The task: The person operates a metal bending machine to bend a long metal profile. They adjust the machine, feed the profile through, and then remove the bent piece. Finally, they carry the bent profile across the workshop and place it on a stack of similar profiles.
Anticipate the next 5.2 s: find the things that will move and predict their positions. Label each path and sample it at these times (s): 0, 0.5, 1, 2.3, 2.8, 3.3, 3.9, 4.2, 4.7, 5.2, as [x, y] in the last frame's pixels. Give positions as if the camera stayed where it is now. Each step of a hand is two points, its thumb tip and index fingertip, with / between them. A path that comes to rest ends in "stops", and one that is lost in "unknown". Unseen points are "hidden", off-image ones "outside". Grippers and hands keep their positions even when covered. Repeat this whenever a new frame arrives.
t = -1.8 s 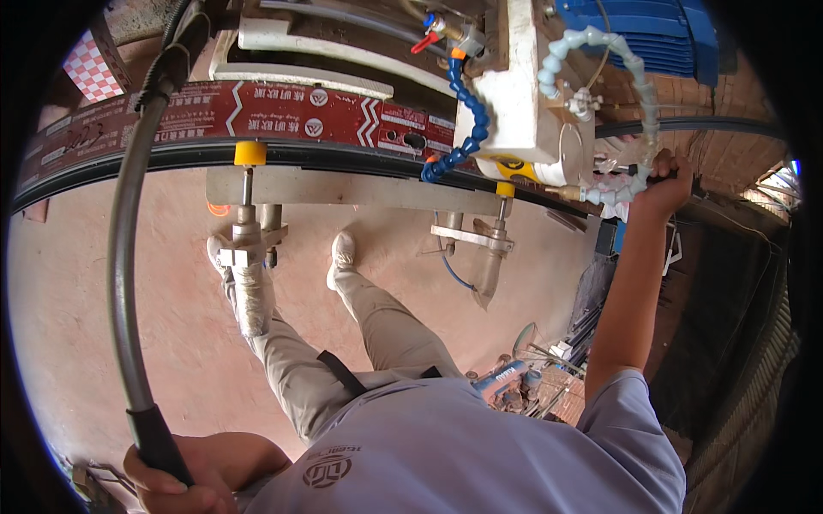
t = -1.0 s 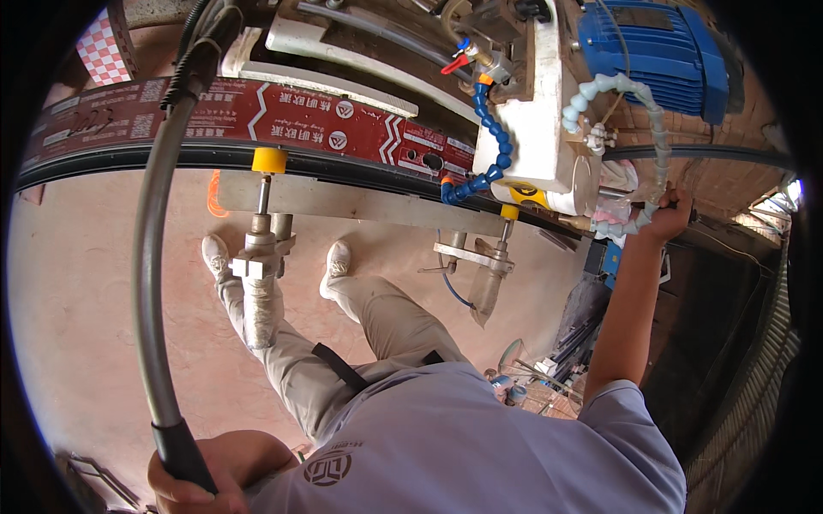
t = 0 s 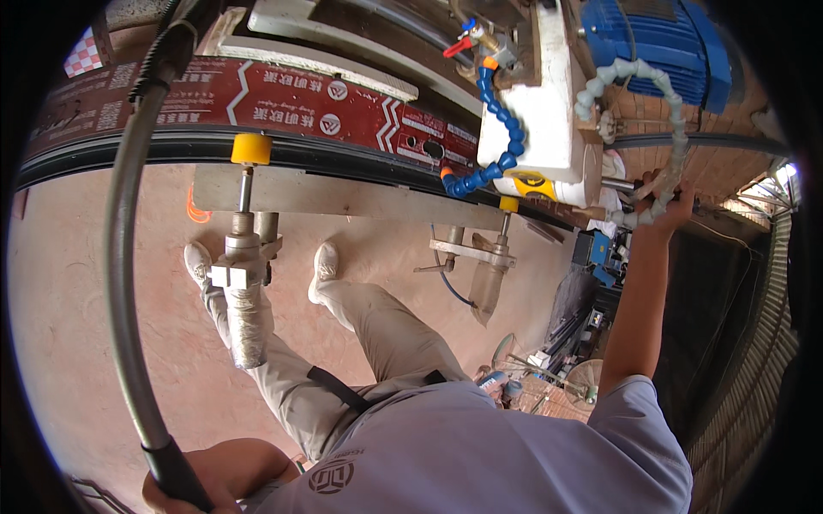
long steel lever with black grip: [121, 276] [136, 287] [103, 299] hidden hidden hidden hidden hidden hidden hidden
white machine head with blue motor and hoses: [553, 128] [555, 123] [539, 120] [634, 128] stops
short black control handle with red button: [646, 190] [644, 191] [649, 190] [717, 216] [717, 216] [717, 216] hidden hidden hidden hidden
right hand: [683, 178]/[673, 181] [684, 182]/[674, 178] [675, 172]/[667, 188] [651, 14]/outside outside outside outside outside outside outside

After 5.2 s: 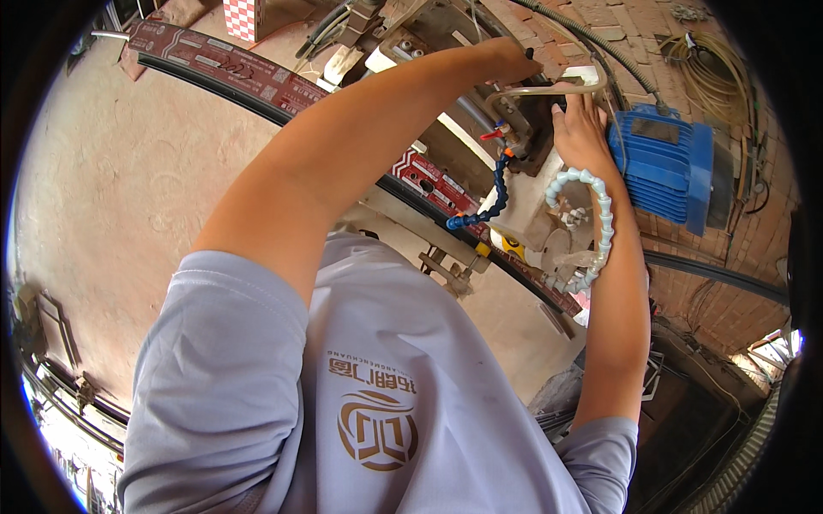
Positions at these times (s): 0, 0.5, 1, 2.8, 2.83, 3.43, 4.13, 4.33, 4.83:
long steel lever with black grip: hidden hidden hidden outside outside outside [247, 9] [243, 19] [237, 41]
white machine head with blue motor and hoses: [550, 203] [550, 203] [550, 203] [553, 205] [553, 205] [544, 211] [533, 202] stops
short black control handle with red button: hidden hidden hidden [629, 295] [626, 296] [619, 288] [610, 284] [608, 280] [607, 275]
left hand: [543, 73]/[512, 78] [547, 72]/[518, 69] [546, 73]/[532, 82] unknown
right hand: [558, 108]/[562, 84] [555, 109]/[557, 84] [554, 107]/[557, 87] [655, 271]/[646, 267] [654, 269]/[645, 269] [640, 254]/[628, 268] [638, 263]/[627, 277] [640, 264]/[630, 273] [636, 268]/[638, 260]

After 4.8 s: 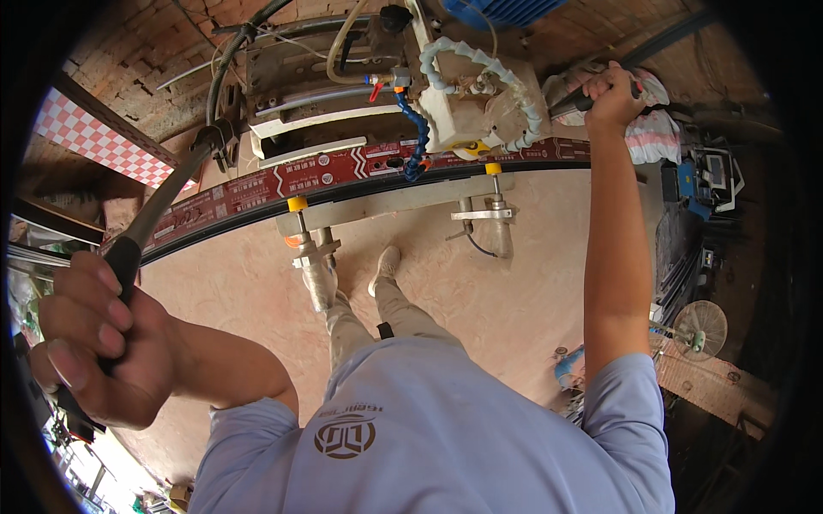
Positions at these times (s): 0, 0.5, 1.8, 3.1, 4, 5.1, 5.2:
long steel lever with black grip: [152, 216] [154, 211] [153, 208] [194, 230] [190, 234] [209, 250] [219, 252]
white machine head with blue motor and hoses: [478, 96] [476, 94] [476, 96] [469, 97] [459, 91] [469, 98] [469, 101]
left hand: [64, 351]/[92, 363] [69, 352]/[96, 367] [64, 340]/[88, 362] [134, 372]/[146, 373] [122, 350]/[141, 367] [215, 416]/[224, 413] [227, 412]/[236, 412]
right hand: [610, 68]/[606, 61] [610, 67]/[606, 62] [607, 65]/[611, 82] [596, 61]/[600, 80] [580, 60]/[584, 76] [602, 71]/[596, 72] [599, 72]/[595, 74]

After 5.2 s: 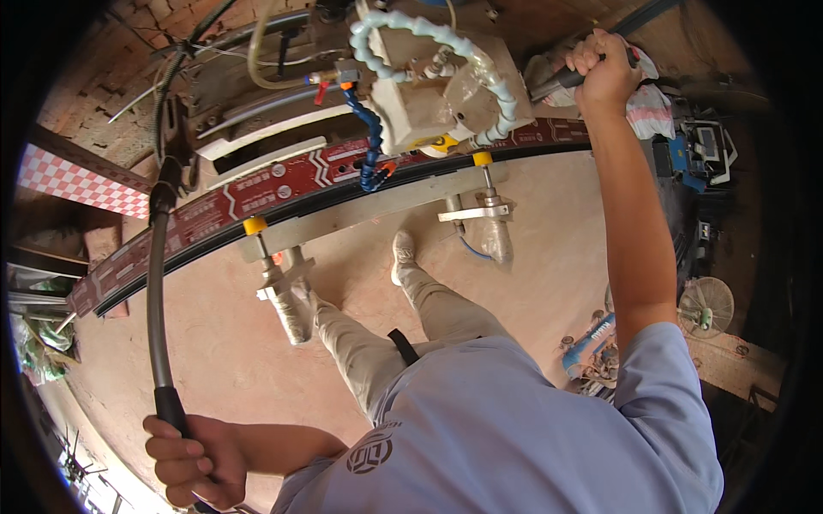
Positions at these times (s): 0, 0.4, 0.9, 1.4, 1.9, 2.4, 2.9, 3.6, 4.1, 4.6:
long steel lever with black grip: [156, 308] [167, 313] [164, 310] [174, 305] [174, 306] [171, 309] [179, 310] [178, 311] [179, 312] [191, 307]
white machine head with blue motor and hoses: [444, 84] [440, 88] [442, 88] [458, 77] [453, 74] [454, 77] stops
short black control handle with red button: [581, 73] [585, 79] [588, 79] [587, 74] [584, 76] [589, 74] [597, 71] [598, 69] [600, 70] [598, 78]
left hand: [193, 486]/[204, 483] [216, 470]/[220, 471] [216, 473]/[219, 475] [233, 487]/[231, 474] [232, 474]/[234, 474] [227, 497]/[223, 483] [235, 491]/[233, 475] [237, 491]/[234, 476] [239, 490]/[237, 474] [254, 468]/[251, 459]
right hand: [600, 35]/[595, 38] [596, 39]/[603, 61] [600, 41]/[603, 58] [608, 32]/[612, 53] [608, 34]/[611, 54] [610, 35]/[613, 57] stops

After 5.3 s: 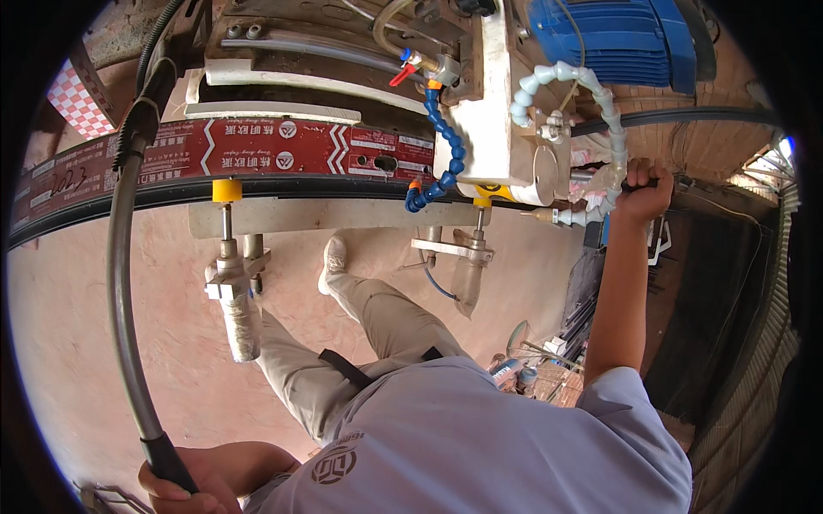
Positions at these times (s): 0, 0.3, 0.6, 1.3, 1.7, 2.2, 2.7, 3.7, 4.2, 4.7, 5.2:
long steel lever with black grip: [121, 289] [125, 293] [127, 300] [146, 296] [145, 285] [151, 295] [89, 388] hidden hidden hidden hidden
white machine head with blue motor and hoses: [512, 126] [508, 124] [519, 112] [499, 125] [501, 123] [506, 117] [531, 109] [569, 119] stops
short black control handle with red button: [634, 184] [633, 181] [629, 171] [635, 185] [637, 178] [634, 176] [646, 184] [681, 194] stops
left hand: outside outside outside [237, 505]/[225, 493] outside/[229, 502] [247, 511]/[230, 498] outside unknown
right hand: [659, 165]/[653, 181] [663, 158]/[656, 175] [674, 164]/[663, 157] [661, 162]/[656, 174] [666, 164]/[658, 175] [663, 159]/[656, 166] [673, 176]/[650, 170] [374, 343]/[373, 343] [396, 372]/[394, 369] [408, 392]/[409, 383] [435, 376]/[435, 371]

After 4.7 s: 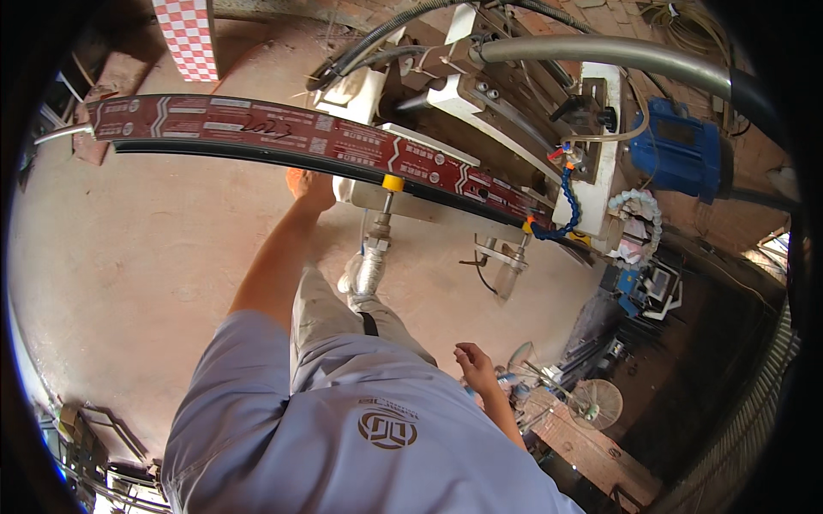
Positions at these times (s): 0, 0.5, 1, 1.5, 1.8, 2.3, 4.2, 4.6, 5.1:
left hand: [329, 186]/[328, 153] [322, 197]/[321, 176] [292, 193]/[285, 175] [301, 141]/[289, 144] [302, 140]/[288, 147] [484, 96]/[463, 87] [568, 66]/[556, 78] [580, 69]/[554, 84] [598, 68]/[565, 78]
right hand: [458, 353]/[458, 348] [476, 347]/[475, 345] [521, 287]/[516, 286] [541, 238]/[535, 234] [543, 237]/[537, 233] [630, 274]/[622, 268] [593, 111]/[592, 97] stops

